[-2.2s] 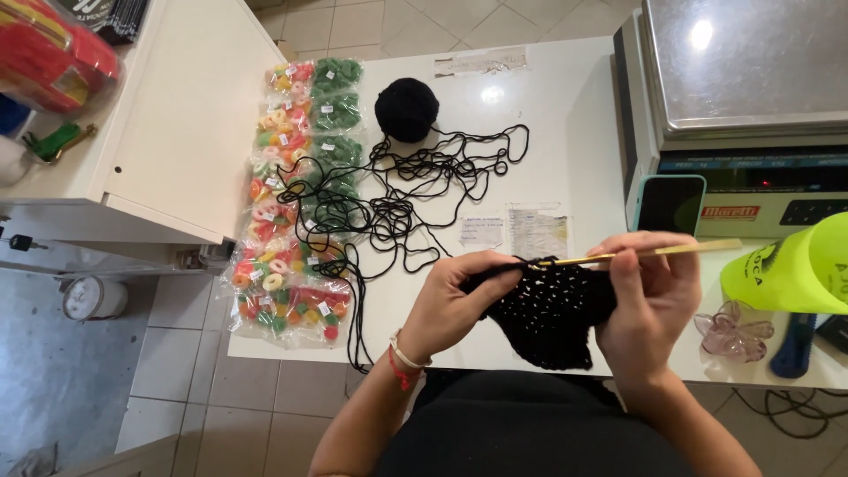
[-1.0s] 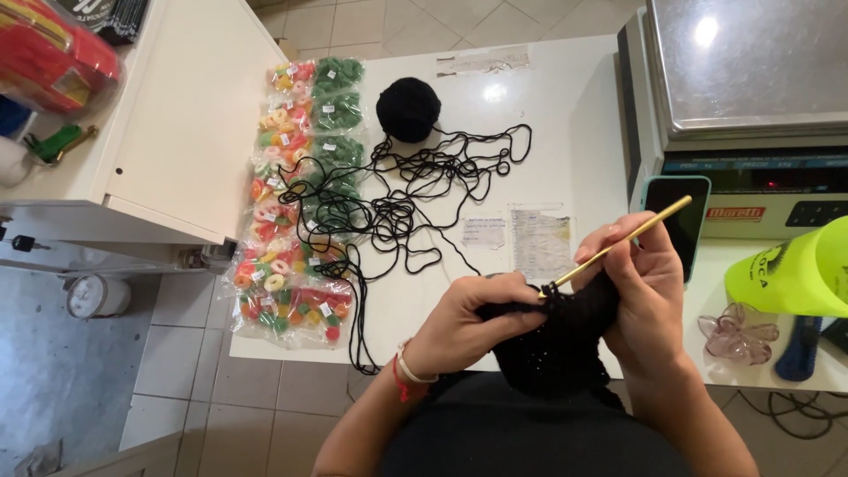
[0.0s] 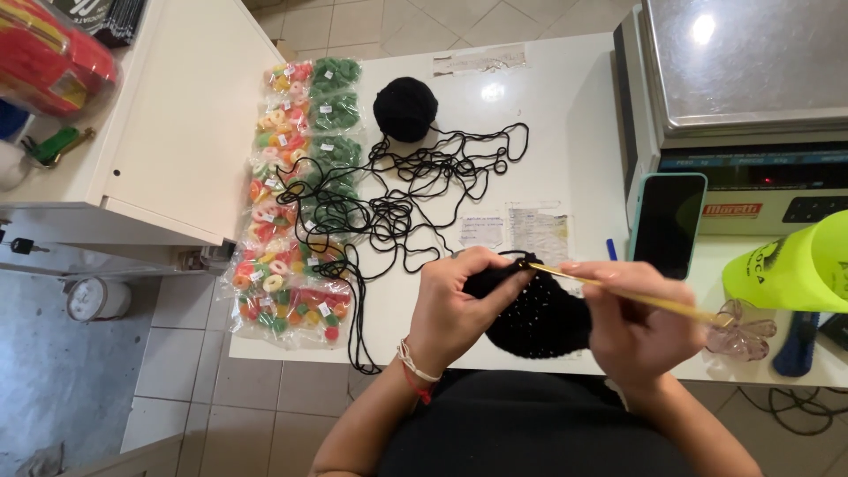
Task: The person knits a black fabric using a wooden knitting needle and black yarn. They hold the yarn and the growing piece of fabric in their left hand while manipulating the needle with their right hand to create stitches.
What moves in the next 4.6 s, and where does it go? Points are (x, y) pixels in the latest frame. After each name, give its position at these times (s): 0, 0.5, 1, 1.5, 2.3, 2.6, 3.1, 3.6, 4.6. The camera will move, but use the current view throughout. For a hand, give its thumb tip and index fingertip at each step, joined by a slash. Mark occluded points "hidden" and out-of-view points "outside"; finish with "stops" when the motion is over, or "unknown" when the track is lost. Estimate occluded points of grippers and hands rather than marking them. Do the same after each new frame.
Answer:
golden crochet hook: (623, 293) (606, 274) (602, 245) (597, 273) (604, 257) (646, 283) (562, 321) (624, 260) (606, 255)
black crocheted fabric: (535, 311) (537, 303) (547, 293) (546, 318) (558, 346) (552, 333) (523, 293) (546, 306) (541, 324)
left hand: (528, 278)/(519, 274) (524, 266)/(531, 266) (524, 252)/(518, 251) (540, 284)/(537, 280) (541, 324)/(538, 323) (544, 297)/(545, 283) (524, 273)/(515, 271) (520, 271)/(521, 262) (533, 293)/(535, 286)
right hand: (590, 285)/(604, 279) (580, 266)/(596, 267) (580, 240)/(595, 243) (578, 270)/(595, 271) (614, 250)/(610, 249) (623, 277)/(635, 278) (543, 302)/(538, 302) (602, 253)/(619, 257) (600, 253)/(608, 250)

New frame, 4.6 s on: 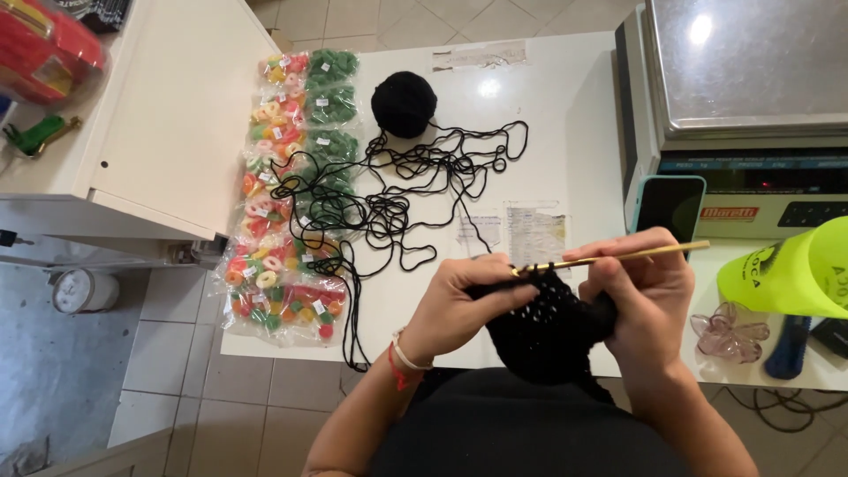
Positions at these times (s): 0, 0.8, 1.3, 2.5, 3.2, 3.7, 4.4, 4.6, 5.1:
golden crochet hook: (610, 258) (613, 259) (588, 325) (587, 318) (593, 263) (585, 263) (568, 327) (563, 313) (613, 258)
black crocheted fabric: (543, 327) (550, 344) (530, 317) (533, 302) (531, 341) (537, 347) (512, 300) (513, 291) (538, 300)
left hand: (535, 296)/(538, 289) (543, 310)/(534, 307) (532, 279)/(514, 291) (520, 266)/(510, 261) (528, 326)/(513, 323) (532, 321)/(524, 318) (516, 270)/(505, 274) (523, 269)/(515, 271) (519, 272)/(518, 260)
right hand: (604, 256)/(611, 254) (613, 256)/(612, 254) (560, 308)/(563, 305) (553, 297)/(563, 303) (598, 259)/(596, 255) (596, 254)/(591, 253) (538, 302)/(541, 309) (533, 291)/(533, 294) (588, 251)/(604, 253)

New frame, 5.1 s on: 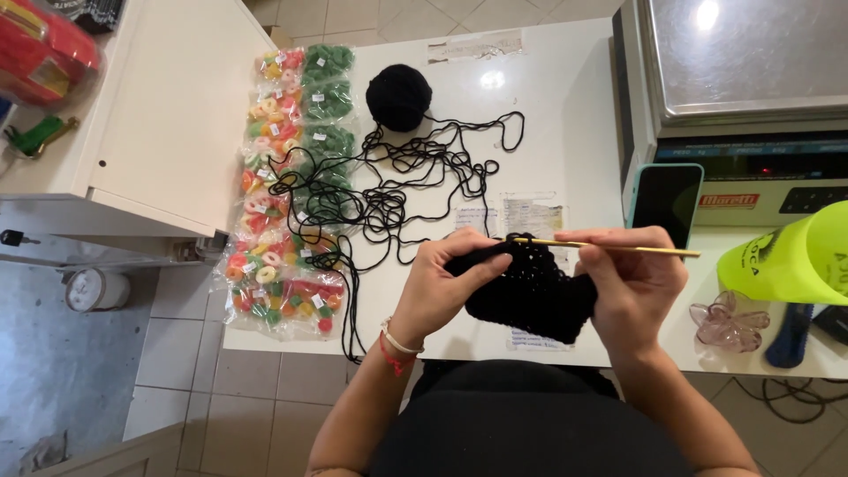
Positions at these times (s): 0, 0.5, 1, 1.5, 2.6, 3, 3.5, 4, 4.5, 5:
golden crochet hook: (604, 246) (592, 264) (582, 259) (602, 266) (545, 322) (611, 275) (572, 308) (588, 253) (584, 245) (578, 255)
black crocheted fabric: (530, 290) (532, 289) (537, 305) (532, 351) (518, 286) (538, 305) (528, 284) (528, 315) (533, 332) (535, 316)
left hand: (510, 263)/(510, 251) (511, 251)/(510, 244) (523, 278)/(522, 265) (497, 334)/(498, 326) (517, 278)/(516, 263) (503, 273)/(510, 275) (510, 253)/(502, 243) (517, 283)/(518, 278) (501, 300)/(498, 304) (510, 256)/(505, 275)
right hand: (579, 240)/(595, 242) (559, 251)/(574, 257) (570, 258)/(582, 257) (608, 260)/(607, 256) (530, 308)/(532, 300) (596, 270)/(609, 270) (543, 288)/(549, 297) (574, 254)/(584, 254) (597, 237)/(593, 239) (567, 247)/(577, 247)

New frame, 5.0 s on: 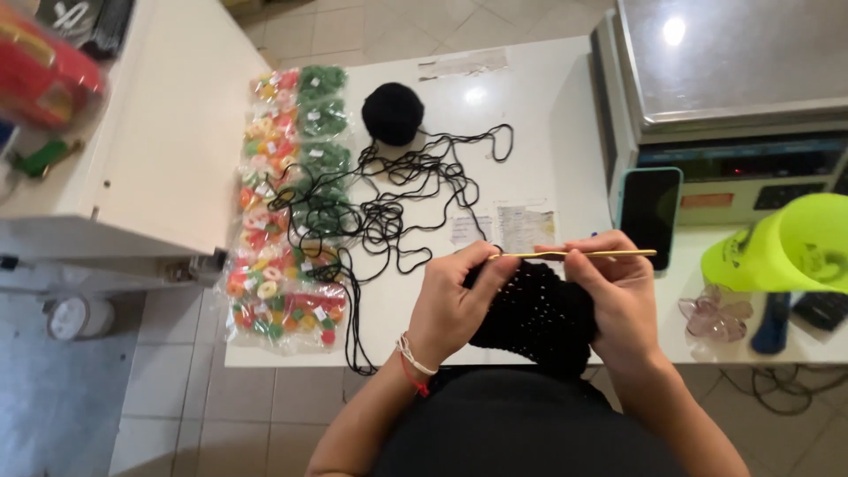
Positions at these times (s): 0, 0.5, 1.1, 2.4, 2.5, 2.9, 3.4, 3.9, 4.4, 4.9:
golden crochet hook: (572, 254) (477, 235) (453, 243) (442, 308) (453, 304) (494, 268) (465, 317) (472, 293) (497, 257) (484, 265)
black crocheted fabric: (537, 313) (452, 287) (397, 318) (419, 314) (420, 319) (426, 313) (423, 309) (416, 331) (427, 334) (419, 308)
left hand: (511, 256)/(506, 275) (402, 237)/(410, 270) (391, 258)/(399, 284) (424, 290)/(432, 280) (422, 285)/(426, 287) (398, 278)/(408, 285) (409, 272)/(407, 264) (416, 301)/(420, 292) (408, 310)/(409, 315) (390, 265)/(400, 269)
right hand: (563, 247)/(571, 247) (502, 278)/(505, 254) (431, 247)/(409, 243) (423, 295)/(422, 293) (431, 294)/(436, 296) (467, 266)/(489, 260) (426, 293)/(442, 303) (440, 286)/(458, 289) (483, 260)/(497, 250) (457, 261)/(473, 261)

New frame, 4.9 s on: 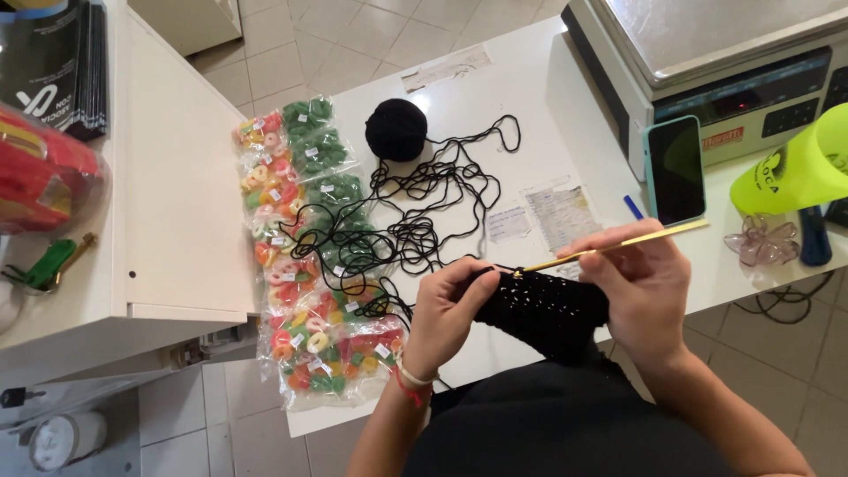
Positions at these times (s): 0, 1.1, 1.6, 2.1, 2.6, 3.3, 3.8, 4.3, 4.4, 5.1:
golden crochet hook: (610, 248) (604, 273) (596, 254) (587, 283) (595, 237) (625, 258) (565, 332) (620, 281) (616, 270) (563, 311)
black crocheted fabric: (547, 310) (543, 312) (556, 310) (552, 313) (563, 335) (565, 318) (526, 294) (556, 321) (566, 325) (525, 293)
left hand: (498, 275)/(506, 277) (512, 275)/(523, 281) (521, 273)/(522, 265) (522, 276)/(527, 261) (524, 310)/(528, 314) (529, 291)/(527, 295) (515, 282)/(519, 271) (517, 292)/(524, 288) (520, 293)/(532, 275) (528, 282)/(526, 275)
right hand: (578, 251)/(594, 246) (557, 266)/(579, 270) (564, 253)/(585, 250) (550, 273)/(566, 274) (584, 240)/(592, 229) (593, 263)/(609, 257) (535, 307)/(539, 305) (584, 280)/(602, 275) (587, 273)/(603, 268) (544, 296)/(535, 301)

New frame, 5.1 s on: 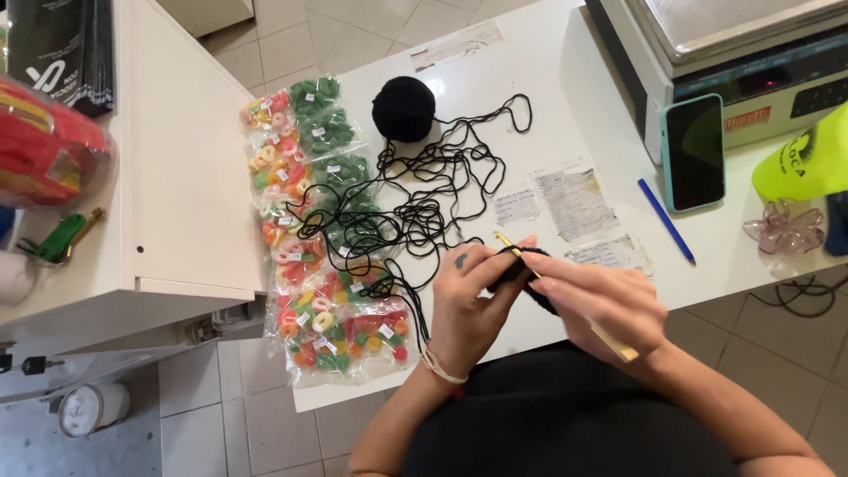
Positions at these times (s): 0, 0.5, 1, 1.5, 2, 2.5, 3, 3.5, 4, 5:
golden crochet hook: (563, 294) (606, 229) (596, 228) (621, 235) (614, 257) (618, 284) (595, 314) (582, 319) (615, 271) (570, 281)
black crocheted fabric: (525, 276) (560, 327) (565, 325) (560, 298) (552, 299) (551, 289) (539, 284) (539, 281) (551, 293) (548, 251)
left hand: (529, 265)/(527, 258) (530, 298)/(530, 303) (537, 291)/(530, 302) (536, 271)/(525, 261) (525, 268)/(525, 268) (522, 267)/(534, 259) (519, 259)/(527, 247) (525, 253)/(521, 244) (526, 260)/(537, 249) (542, 247)/(539, 240)
right hand: (544, 278)/(534, 284) (594, 229)/(601, 221) (590, 222)/(594, 221) (590, 234)/(604, 233) (586, 250)/(601, 249) (580, 278)/(596, 273) (559, 298)/(564, 300) (560, 298)/(557, 299) (584, 269)/(597, 267) (555, 267)/(545, 280)

